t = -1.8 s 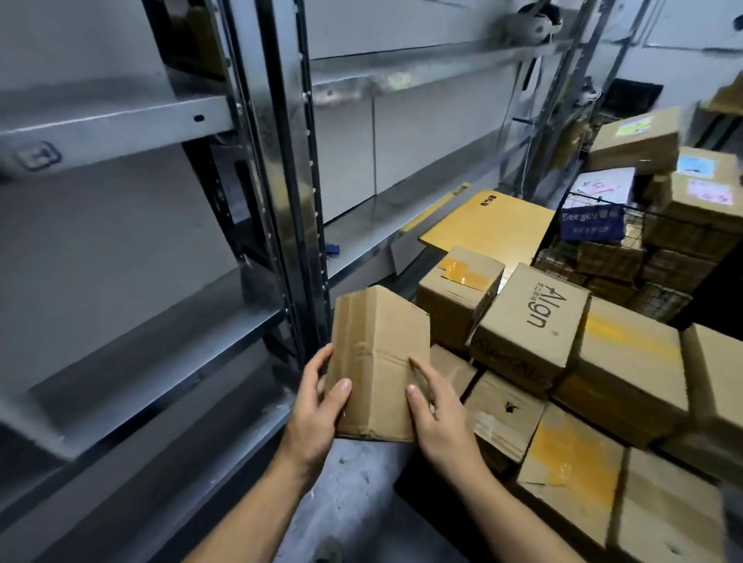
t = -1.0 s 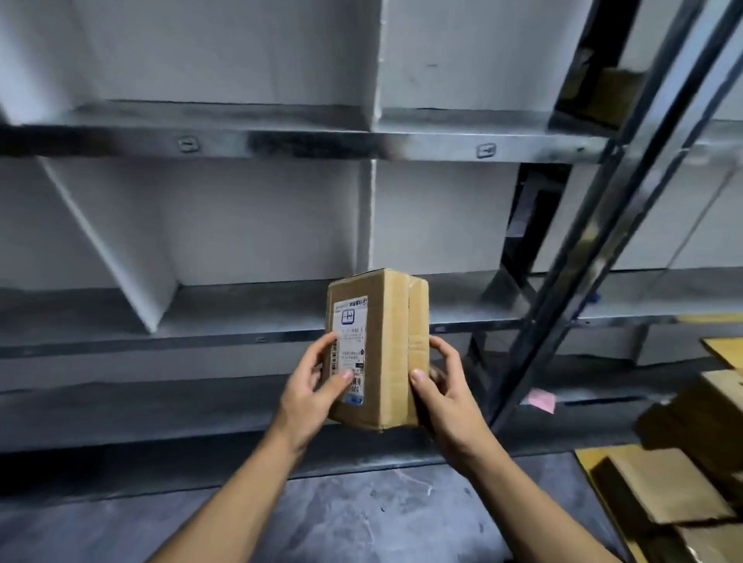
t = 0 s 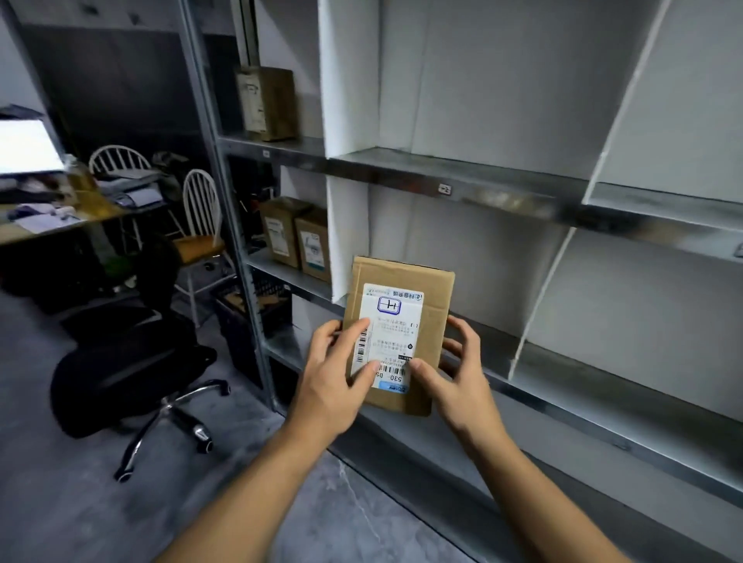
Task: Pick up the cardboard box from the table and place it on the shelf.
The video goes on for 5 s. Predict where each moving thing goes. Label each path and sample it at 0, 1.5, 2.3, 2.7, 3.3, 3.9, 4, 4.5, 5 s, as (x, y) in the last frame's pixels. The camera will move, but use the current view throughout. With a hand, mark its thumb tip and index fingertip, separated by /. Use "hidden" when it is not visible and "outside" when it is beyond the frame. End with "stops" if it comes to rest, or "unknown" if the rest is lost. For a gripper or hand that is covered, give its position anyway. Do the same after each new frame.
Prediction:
brown cardboard box with blue-striped label: (397, 334) (284, 93) (311, 106) (308, 121) stops
left hand: (374, 364)/(365, 320) (227, 133)/(234, 120) (244, 137)/(257, 124) (264, 157)/(270, 142) (386, 268)/(416, 260) outside outside unknown
right hand: (409, 360)/(445, 315) (277, 103)/(301, 76) (304, 114)/(332, 92) (285, 152)/(299, 145) (437, 307)/(467, 305) outside outside unknown

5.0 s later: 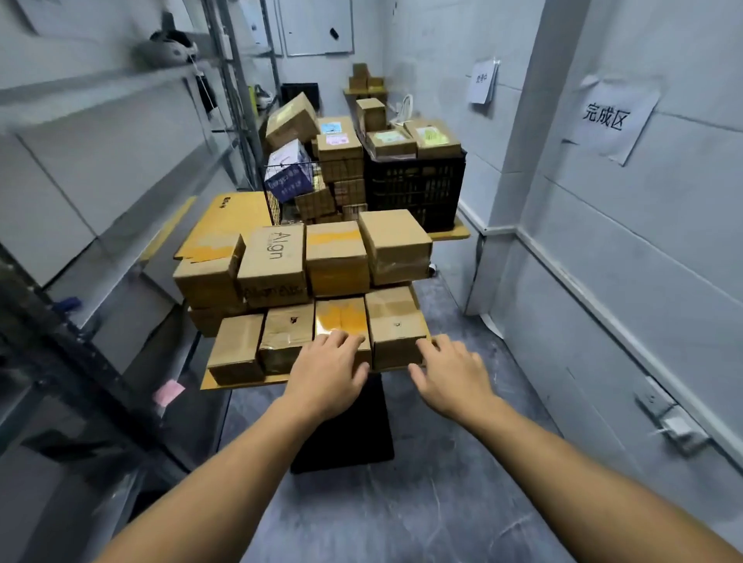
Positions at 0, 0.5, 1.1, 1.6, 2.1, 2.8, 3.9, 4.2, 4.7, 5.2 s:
brown cardboard box with torn label: (396, 326) (396, 326) (396, 326) (417, 326) (399, 325) (282, 442) hidden hidden hidden hidden
left hand: (370, 359)/(366, 329) (380, 322)/(375, 307) (383, 327)/(379, 315) (419, 329)/(413, 313) (409, 336)/(379, 322) (286, 510)/(248, 485) unknown
right hand: (410, 363)/(419, 346) (407, 324)/(411, 314) (399, 323)/(406, 312) (434, 326)/(435, 313) (434, 330)/(426, 312) (318, 443)/(302, 398) unknown

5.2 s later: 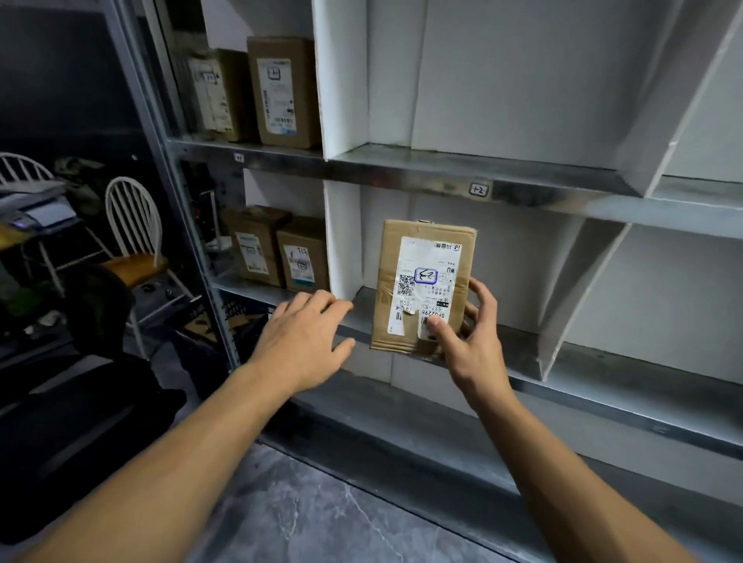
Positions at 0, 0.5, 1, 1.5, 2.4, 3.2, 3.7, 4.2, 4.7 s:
brown cardboard box with torn label: (423, 288) (406, 236) (419, 148) (442, 89) (546, 312) (699, 339) (603, 337) (592, 338) (589, 339)
left hand: (356, 332)/(350, 294) (308, 269)/(307, 235) (339, 204)/(337, 170) (365, 155)/(363, 126) (429, 308)/(440, 287) (627, 366)/(625, 343) (616, 369)/(607, 348) (608, 379)/(600, 358) (614, 378)/(605, 355)
right hand: (430, 316)/(467, 277) (393, 266)/(435, 220) (409, 170)/(452, 120) (434, 113)/(478, 66) (523, 335)/(582, 312) (713, 355)/outside (630, 359)/(658, 337) (617, 367)/(643, 341) (651, 387)/(655, 383)

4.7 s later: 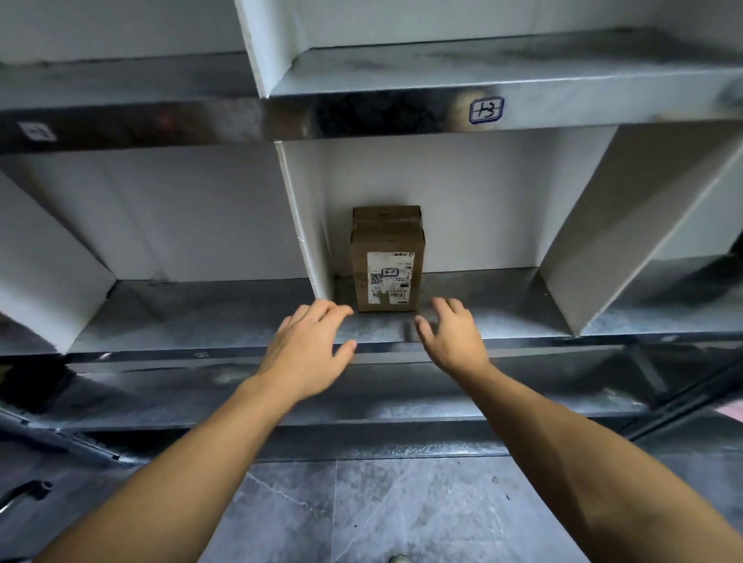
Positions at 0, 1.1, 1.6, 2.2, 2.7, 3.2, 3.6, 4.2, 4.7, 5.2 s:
left hand: (355, 337)/(351, 306) outside outside outside outside outside outside unknown
right hand: (418, 316)/(428, 305) outside outside outside outside outside unknown

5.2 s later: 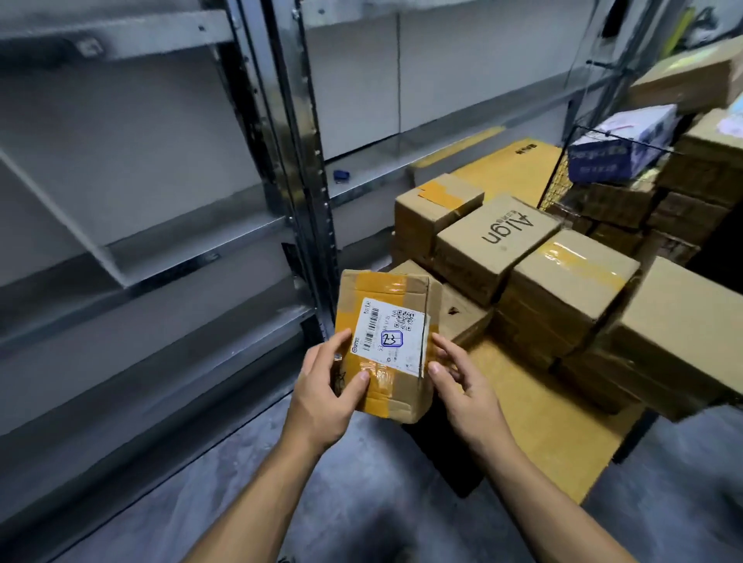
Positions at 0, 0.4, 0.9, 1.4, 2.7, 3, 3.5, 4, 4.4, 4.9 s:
cardboard box with orange tape: (385, 344) (215, 382) (7, 453) outside (14, 265) (7, 268) stops
left hand: (367, 372)/(352, 328) (185, 425)/(157, 386) outside outside outside outside outside (132, 377)/(149, 345) (310, 355)/(325, 325) (390, 321)/(395, 303)
right hand: (428, 366)/(429, 333) (236, 404)/(248, 357) outside/(5, 430) outside (17, 282)/(32, 255) (19, 283)/(43, 256) (35, 358)/(61, 332) (196, 386)/(235, 370) (365, 373)/(389, 356) (417, 335)/(434, 324)

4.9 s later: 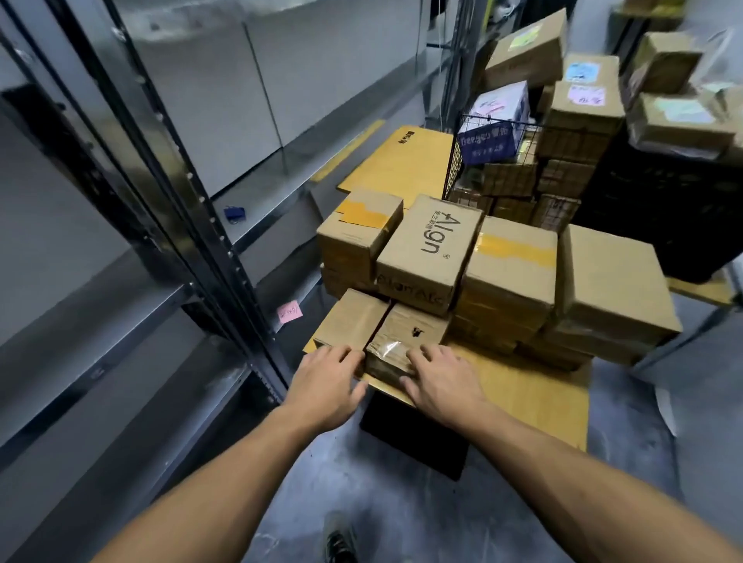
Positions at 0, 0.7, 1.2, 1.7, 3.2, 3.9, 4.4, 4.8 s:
creased cardboard box with a hole: (406, 341) (406, 341) (418, 363) (426, 361) (367, 355) (161, 377) (186, 370) (151, 356)
left hand: (370, 377)/(365, 352) (382, 358)/(386, 333) (400, 379)/(400, 358) (396, 380)/(384, 352) (381, 410)/(352, 366) (142, 488)/(63, 445) outside/(2, 522) (10, 533)/outside
right hand: (399, 377)/(409, 357) (410, 381)/(411, 363) (427, 376)/(438, 352) (460, 388)/(461, 359) (428, 371)/(421, 342) (171, 437)/(187, 356) (172, 431)/(195, 368) (133, 407)/(153, 345)

